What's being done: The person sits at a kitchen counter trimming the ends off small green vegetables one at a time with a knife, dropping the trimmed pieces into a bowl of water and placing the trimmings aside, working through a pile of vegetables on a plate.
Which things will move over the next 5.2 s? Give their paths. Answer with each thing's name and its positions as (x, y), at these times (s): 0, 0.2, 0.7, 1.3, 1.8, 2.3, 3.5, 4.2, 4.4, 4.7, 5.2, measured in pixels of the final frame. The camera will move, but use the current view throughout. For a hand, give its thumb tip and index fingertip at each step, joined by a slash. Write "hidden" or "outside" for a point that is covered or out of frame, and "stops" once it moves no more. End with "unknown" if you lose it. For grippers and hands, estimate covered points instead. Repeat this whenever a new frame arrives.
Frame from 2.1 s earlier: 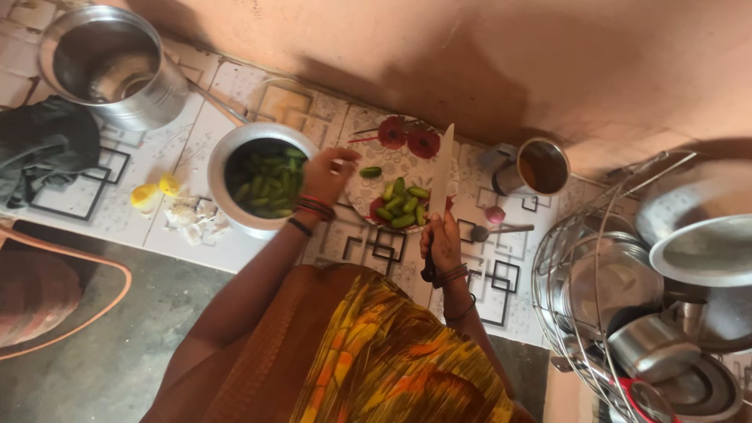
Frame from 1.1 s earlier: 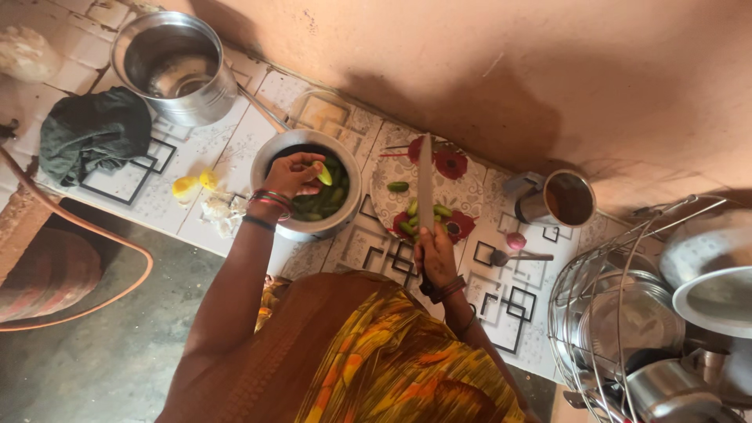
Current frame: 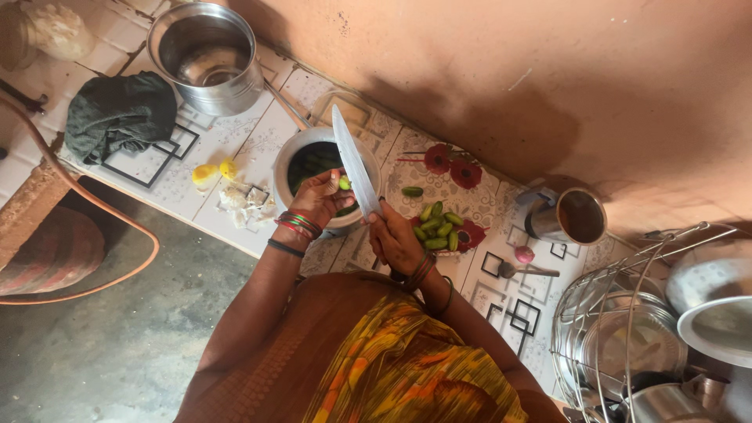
large kitchen knife: (362, 186) (365, 185) (381, 175) (364, 177) (352, 182) (344, 163) (365, 176) (361, 171) (374, 167) (380, 171) (370, 170)
small green ivy gourd: (344, 183) (351, 188) (349, 180) (349, 185) (341, 179) (355, 184) (344, 180) (357, 188) (360, 180) stops
left hand: (336, 174)/(349, 172) (346, 183)/(356, 178) (339, 173)/(353, 173) (339, 176)/(352, 175) (331, 172)/(341, 169) (341, 177)/(348, 175) (338, 185)/(336, 174) (354, 192)/(351, 177) (356, 185)/(353, 171) (349, 183)/(348, 169) (350, 186)/(348, 173)
right hand: (372, 213)/(364, 223) (372, 210)/(363, 220) (385, 201)/(375, 207) (374, 210)/(378, 207) (362, 209)/(368, 203) (361, 207)/(366, 198) (373, 206)/(374, 210) (368, 200)/(370, 198) (378, 196)/(376, 197) (385, 203)/(382, 203) (380, 209)/(384, 208)

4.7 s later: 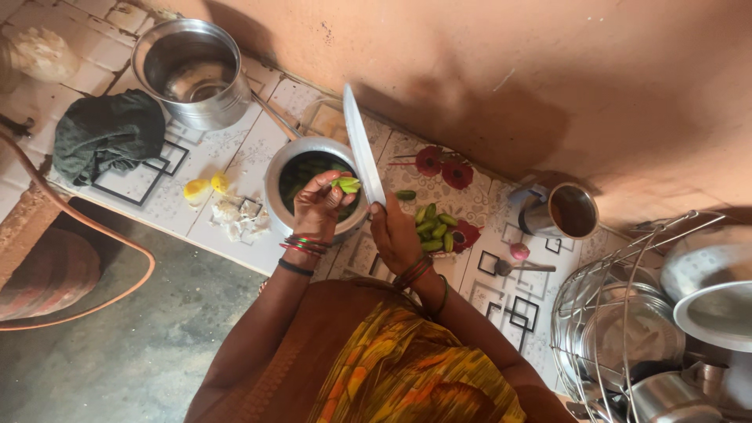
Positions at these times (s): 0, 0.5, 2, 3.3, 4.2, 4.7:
large kitchen knife: (369, 174) (359, 174) (349, 183) (490, 228) (448, 218) (420, 201)
small green ivy gourd: (347, 184) (348, 186) (349, 180) (422, 221) (399, 220) (399, 220)
left hand: (339, 188)/(337, 173) (341, 190)/(338, 178) (343, 188)/(338, 177) (417, 204)/(426, 197) (317, 170)/(317, 172) (325, 188)/(323, 186)
right hand: (375, 206)/(373, 206) (370, 212)/(375, 210) (358, 219)/(364, 216) (484, 245)/(475, 250) (440, 239)/(439, 244) (417, 224)/(412, 227)

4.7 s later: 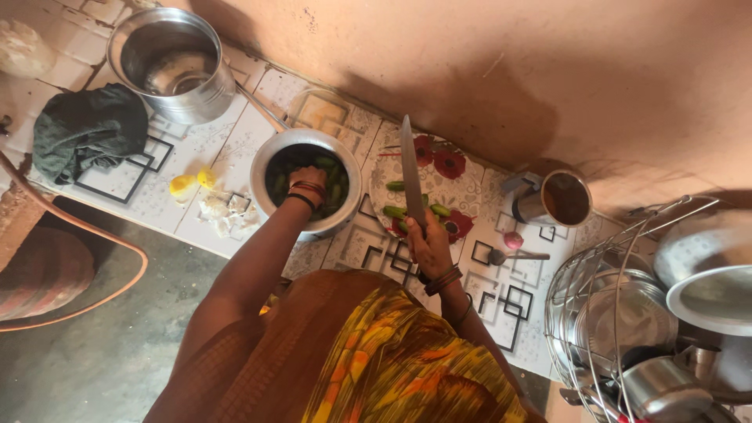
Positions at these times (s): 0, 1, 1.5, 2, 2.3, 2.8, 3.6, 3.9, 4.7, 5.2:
large kitchen knife: (414, 195) (333, 181) (333, 182) (334, 178) (334, 180) (330, 178) (325, 184) (342, 169) (337, 170) (331, 170)
right hand: (411, 219)/(406, 222) (347, 210)/(350, 208) (348, 210)/(351, 202) (349, 212)/(354, 206) (348, 211)/(353, 208) (343, 208)/(350, 197) (339, 215)/(342, 209) (350, 201)/(351, 201) (343, 200)/(341, 205) (338, 202)/(333, 207)

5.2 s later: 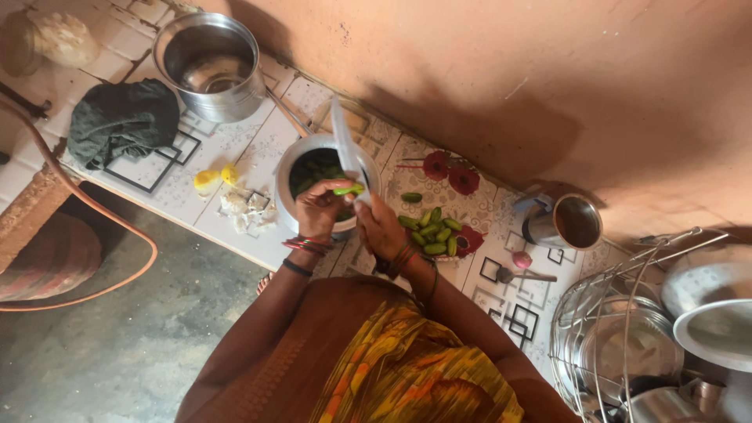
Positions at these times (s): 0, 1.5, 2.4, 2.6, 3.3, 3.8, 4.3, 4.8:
large kitchen knife: (355, 175) (477, 241) (452, 234) (447, 232) (365, 190) (364, 189) (362, 180) (359, 191)
small green ivy gourd: (348, 189) (433, 213) hidden hidden hidden hidden hidden hidden
small green ivy gourd: hidden hidden hidden (338, 180) (350, 195) (351, 195) (360, 197) (359, 196)
left hand: (351, 197)/(348, 184) (427, 220)/(438, 206) (320, 183)/(319, 180) (331, 185)/(331, 177) (344, 199)/(349, 188) (345, 199)/(352, 188) (352, 199)/(357, 191) (355, 200)/(357, 191)
right hand: (360, 207)/(354, 211) (471, 259)/(463, 262) (446, 254)/(440, 258) (443, 253)/(437, 249) (377, 220)/(379, 223) (375, 223)/(381, 218) (372, 218)/(377, 218) (368, 224)/(374, 220)

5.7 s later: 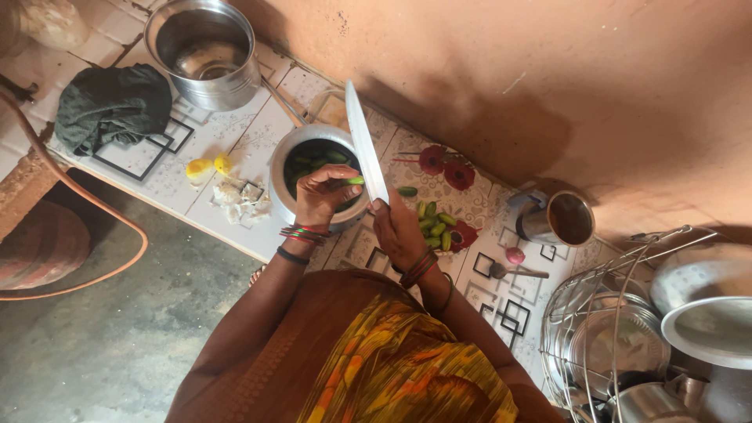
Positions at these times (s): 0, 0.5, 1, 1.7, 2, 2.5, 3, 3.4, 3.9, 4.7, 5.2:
large kitchen knife: (370, 167) (370, 168) (367, 167) (363, 177) (441, 192) (469, 231) (444, 224) (436, 215) (378, 179) (361, 178) (357, 182)
small green ivy gourd: (355, 181) (357, 183) (359, 181) (365, 183) (408, 195) hidden hidden hidden hidden hidden hidden
small green ivy gourd: hidden hidden hidden hidden hidden hidden hidden hidden (339, 173) (346, 187) (346, 193)
left hand: (359, 192)/(354, 177) (361, 193)/(355, 180) (360, 190)/(354, 177) (368, 193)/(345, 143) (408, 203)/(406, 173) (410, 202)/(417, 187) (311, 167)/(308, 163) (337, 168)/(332, 166) (329, 177)/(333, 165) (341, 188)/(351, 179) (348, 196)/(357, 188)
right hand: (378, 202)/(371, 195) (378, 203)/(375, 202) (372, 203)/(371, 200) (370, 211)/(373, 211) (433, 213)/(426, 218) (461, 249)/(452, 253) (437, 244)/(431, 245) (431, 238)/(423, 239) (383, 211)/(379, 209) (368, 209)/(360, 217) (366, 210)/(358, 220)

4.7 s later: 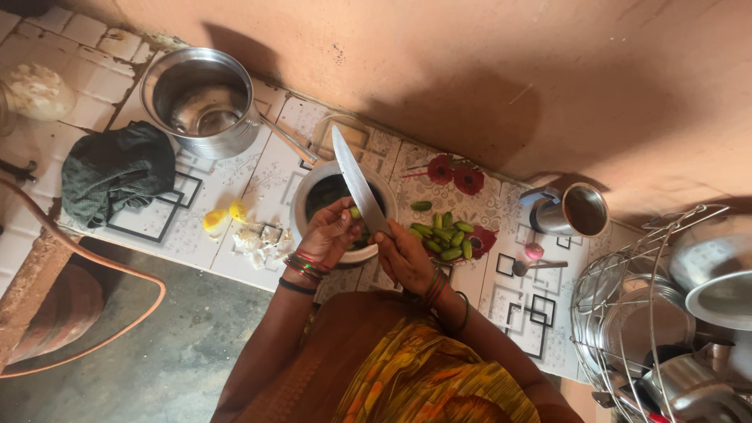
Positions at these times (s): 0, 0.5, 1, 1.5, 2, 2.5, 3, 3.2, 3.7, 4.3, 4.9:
large kitchen knife: (368, 204) (365, 209) (368, 208) (365, 208) (364, 207) (357, 206) (357, 203) (358, 202) (393, 183) (383, 195) (374, 201)
small green ivy gourd: (354, 213) (354, 219) (355, 215) (356, 219) (358, 218) (361, 215) (366, 219) (372, 221) (362, 206) (364, 211) (361, 216)
left hand: (348, 215)/(357, 204) (357, 222)/(364, 212) (353, 220)/(366, 208) (354, 221)/(354, 214) (355, 218)/(358, 213) (357, 217)/(360, 208) (364, 219)/(367, 206) (371, 219)/(375, 207) (365, 214)/(366, 199) (366, 221)/(362, 206) (368, 223)/(364, 209)
right hand: (379, 234)/(372, 243) (377, 236)/(370, 247) (387, 234)/(377, 249) (383, 238)/(387, 240) (382, 240)/(387, 239) (375, 238)/(384, 238) (377, 239)/(385, 231) (376, 233)/(385, 229) (398, 217)/(399, 217) (392, 226)/(387, 231) (385, 236)/(382, 236)

